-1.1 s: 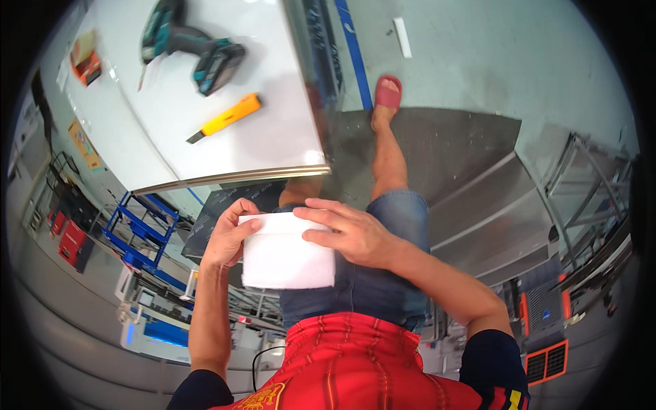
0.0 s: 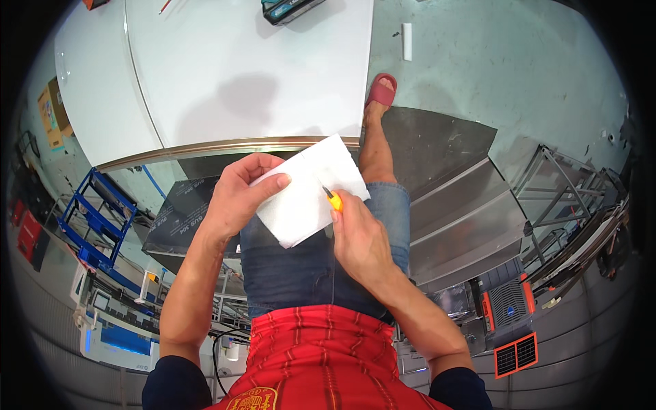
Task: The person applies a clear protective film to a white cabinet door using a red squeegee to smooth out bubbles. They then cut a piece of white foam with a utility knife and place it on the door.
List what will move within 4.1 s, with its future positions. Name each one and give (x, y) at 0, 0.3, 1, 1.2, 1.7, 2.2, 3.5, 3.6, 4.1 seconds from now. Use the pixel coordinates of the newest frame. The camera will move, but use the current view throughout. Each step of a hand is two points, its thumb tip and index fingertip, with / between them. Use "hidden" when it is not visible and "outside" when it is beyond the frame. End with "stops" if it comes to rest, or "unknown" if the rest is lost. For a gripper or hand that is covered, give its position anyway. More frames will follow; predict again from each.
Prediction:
white foam piece: (308, 192) (324, 196) (385, 371) (371, 394) outside outside outside outside outside
yellow utility knife: (336, 204) (351, 209) (426, 362) outside outside outside outside outside outside
left hand: (285, 181)/(284, 170) (306, 192)/(301, 179) (305, 406)/(301, 355) outside/(112, 359) unknown
right hand: (334, 212)/(338, 191) (346, 217)/(352, 198) (415, 375)/(439, 361) outside outside outside outside outside outside

